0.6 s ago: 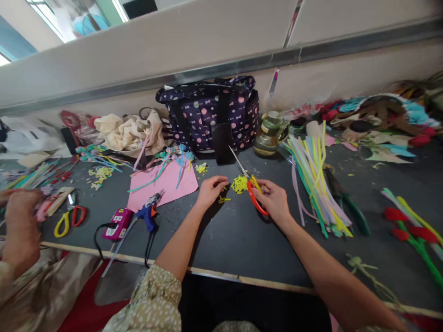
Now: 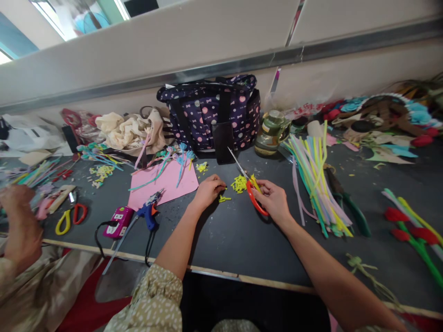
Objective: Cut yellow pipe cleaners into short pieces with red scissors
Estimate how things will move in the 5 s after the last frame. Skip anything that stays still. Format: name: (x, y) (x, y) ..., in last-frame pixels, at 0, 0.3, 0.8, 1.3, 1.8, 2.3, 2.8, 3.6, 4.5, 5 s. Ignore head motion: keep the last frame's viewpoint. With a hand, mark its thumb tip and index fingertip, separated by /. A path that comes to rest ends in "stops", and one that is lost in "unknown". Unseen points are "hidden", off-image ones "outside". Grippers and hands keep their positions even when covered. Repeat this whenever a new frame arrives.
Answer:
scissors with red and yellow handles: (250, 184) (249, 184) (243, 188) (245, 183) (251, 186) (241, 195) (240, 195) (243, 192) (243, 191) (239, 195)
short yellow pipe cleaner piece: (224, 188) (225, 187) (210, 171) (208, 171) (209, 172) (207, 170) (209, 171) (216, 174) (217, 177) (207, 170)
left hand: (224, 188)/(227, 188) (223, 185)/(225, 188) (212, 173)/(211, 170) (210, 173)/(209, 170) (210, 173)/(209, 172) (208, 173)/(207, 172) (208, 173)/(209, 171) (213, 184)/(219, 176) (217, 179)/(216, 178) (208, 173)/(207, 171)
right hand: (252, 189)/(254, 185) (252, 190)/(253, 186) (247, 197)/(249, 188) (244, 199)/(242, 193) (248, 203)/(240, 193) (245, 205)/(246, 191) (245, 204)/(246, 192) (246, 202)/(249, 188) (246, 201)/(249, 188) (244, 205)/(245, 191)

